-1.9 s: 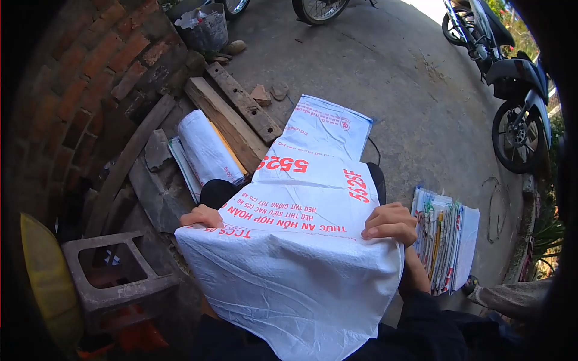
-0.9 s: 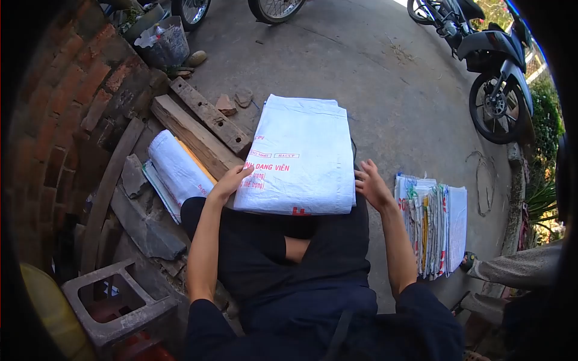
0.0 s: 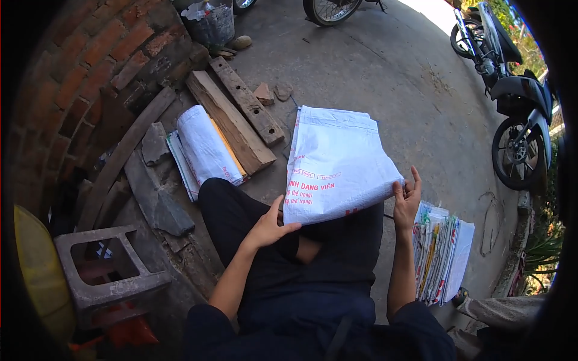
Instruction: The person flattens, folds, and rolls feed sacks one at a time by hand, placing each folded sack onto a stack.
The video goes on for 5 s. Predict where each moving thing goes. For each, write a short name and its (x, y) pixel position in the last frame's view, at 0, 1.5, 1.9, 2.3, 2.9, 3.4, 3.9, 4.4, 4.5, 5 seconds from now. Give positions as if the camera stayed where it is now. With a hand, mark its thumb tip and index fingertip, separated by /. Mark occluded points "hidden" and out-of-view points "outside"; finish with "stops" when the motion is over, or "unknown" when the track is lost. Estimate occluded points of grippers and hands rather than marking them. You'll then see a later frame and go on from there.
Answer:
white woven feed sack with red print: (336, 167) (329, 181) (328, 170) (322, 175) (324, 177) (326, 193) (342, 208) stops
left hand: (298, 225)/(283, 194) (298, 237)/(302, 221) (296, 203)/(299, 206) (259, 186)/(263, 196) (277, 207)/(273, 200) (273, 218)/(265, 205) (286, 224)/(286, 219) (297, 225)/(282, 206) (298, 228)/(281, 202) (312, 237)/(324, 214)
right hand: (396, 182)/(410, 167) (344, 271)/(435, 245) (384, 196)/(392, 190) (372, 207)/(381, 193) (372, 228)/(380, 201) (405, 222)/(411, 219) (397, 261)/(419, 209) (393, 244)/(391, 250) (391, 245)/(390, 244) (378, 219)/(375, 203)

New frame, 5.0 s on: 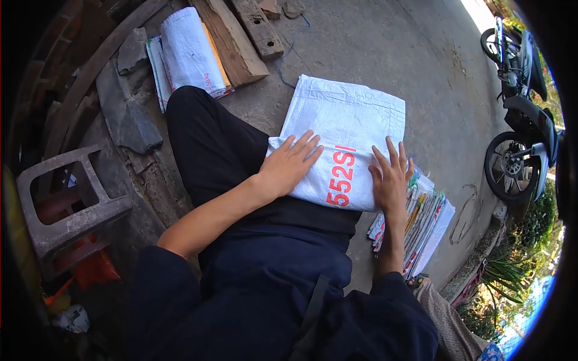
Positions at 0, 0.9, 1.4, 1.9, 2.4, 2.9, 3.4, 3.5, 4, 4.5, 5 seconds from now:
white woven feed sack with red print: (339, 144) (336, 141) (343, 147) (342, 158) (359, 150) (362, 161) (359, 163) (356, 161) (355, 162) (350, 163) (348, 166)
left hand: (296, 169)/(316, 145) (295, 128)/(280, 127) (303, 140)/(305, 139) (299, 139)/(294, 125) (296, 146)/(300, 105) (298, 159)/(307, 117) (309, 157)/(316, 129) (306, 158)/(313, 134) (289, 148)/(294, 137) (297, 142)/(302, 108) (347, 172)/(347, 143)
right hand: (376, 168)/(377, 148) (363, 217)/(375, 187) (397, 193)/(419, 180) (400, 192)/(401, 195) (409, 193)/(412, 190) (416, 193)/(418, 186) (414, 205)/(419, 202) (409, 210)/(416, 205) (393, 205)/(388, 205) (393, 197)/(396, 190) (361, 176)/(377, 150)

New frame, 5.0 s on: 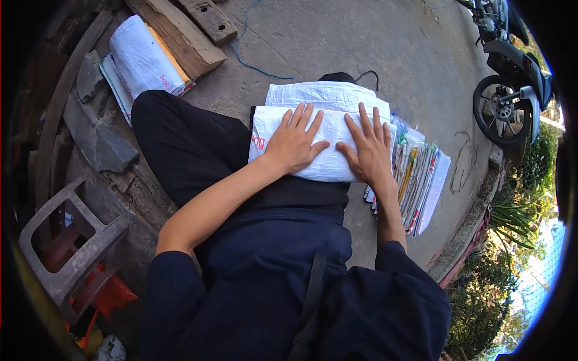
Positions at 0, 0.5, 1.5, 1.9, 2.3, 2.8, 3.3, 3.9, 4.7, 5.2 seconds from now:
white woven feed sack with red print: (325, 135) (315, 128) (310, 156) (294, 150) (236, 56) (133, 39) (128, 74) (132, 55) (139, 66) (142, 65)
left hand: (326, 141)/(320, 111) (277, 102)/(275, 102) (287, 148)/(287, 130) (269, 162)/(278, 144) (205, 102)/(198, 84) (101, 83)/(89, 83) (111, 112)/(122, 91) (128, 78)/(138, 74) (154, 106)/(133, 108) (125, 58)/(108, 59)
right hand: (342, 143)/(353, 112) (368, 123)/(370, 117) (376, 141)/(380, 141) (365, 133)/(359, 126) (263, 93)/(265, 59) (133, 31)/(128, 41) (123, 46)/(120, 64) (138, 70)/(155, 61) (186, 79)/(193, 79) (251, 159)/(248, 138)

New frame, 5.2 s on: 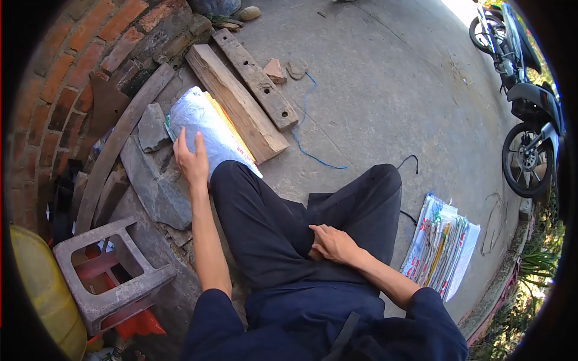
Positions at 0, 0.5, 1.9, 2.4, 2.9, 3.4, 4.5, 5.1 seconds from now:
white woven feed sack with red print: (462, 260) (462, 260) (479, 241) (486, 181) (386, 165) (384, 148) (356, 200) (360, 204)
left hand: (200, 135)/(181, 130) (227, 126)/(202, 108) (227, 139)/(220, 120) (220, 142)/(208, 133) (269, 137)/(260, 126) (362, 198)/(359, 177) (260, 161)/(265, 150) (269, 153)/(268, 175)
right hand: (310, 243)/(309, 226) (315, 231)/(316, 215) (479, 242)/(477, 246) (493, 209)/(487, 202) (407, 200)/(402, 192) (364, 195)/(359, 188) (448, 204)/(460, 197) (394, 241)/(430, 212)

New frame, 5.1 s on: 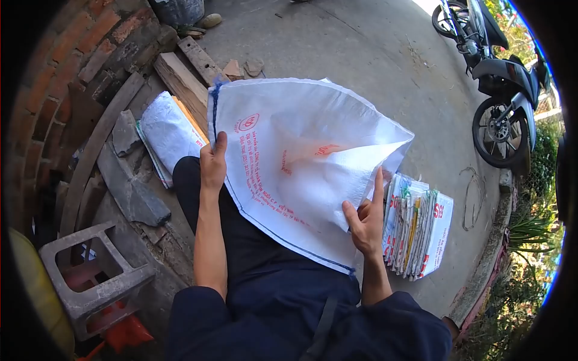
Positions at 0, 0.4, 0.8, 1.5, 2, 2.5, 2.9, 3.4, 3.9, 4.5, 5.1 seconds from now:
white woven feed sack with red print: (303, 167) (255, 203) (268, 209) (268, 211) (282, 199) (289, 199) (271, 185) (274, 181) (263, 177) (263, 177) (276, 159)
left hand: (218, 133)/(221, 155) (136, 211)/(141, 214) (216, 203)/(197, 174) (315, 187)/(321, 211) (316, 239)/(310, 217) (285, 194)/(264, 187) (226, 121)/(218, 130) (161, 86)/(156, 95) (158, 100)/(144, 96) (297, 252)/(298, 229) (303, 251)/(303, 217)
right hand: (346, 203)/(381, 172) (351, 268)/(330, 265) (283, 325)/(258, 317) (324, 172)/(320, 152) (354, 161)/(354, 159) (383, 199)/(388, 200) (379, 211)/(377, 213) (380, 211)/(378, 211) (393, 190)/(385, 195) (362, 100)/(359, 93) (340, 184)/(335, 158)

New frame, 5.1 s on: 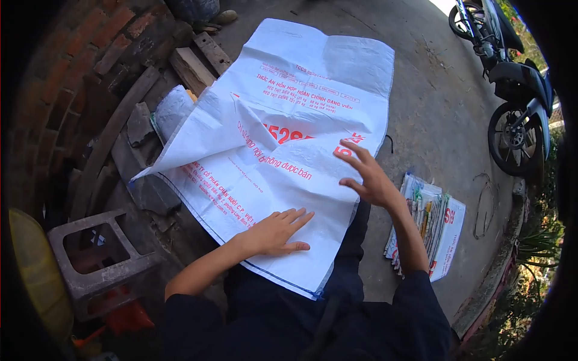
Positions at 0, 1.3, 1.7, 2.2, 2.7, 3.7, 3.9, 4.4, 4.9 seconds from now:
white woven feed sack with red print: (284, 153) (284, 150) (282, 161) (277, 164) (282, 179) (350, 153) (343, 146) (319, 138) (320, 81)
left hand: (307, 248)/(310, 214) (130, 153)/(135, 159) (131, 183)/(135, 186) (133, 199)/(135, 211) (118, 211)/(121, 218) (332, 127)/(332, 124) (322, 131)/(323, 128) (185, 136)/(186, 129) (206, 32)/(200, 31)
right hand: (347, 181)/(343, 154) (402, 198)/(400, 180) (400, 208)/(399, 197) (390, 249)/(384, 232) (436, 228)/(423, 214) (385, 175)/(401, 169) (363, 193)/(387, 191) (390, 179)/(389, 177) (423, 84)/(429, 84)

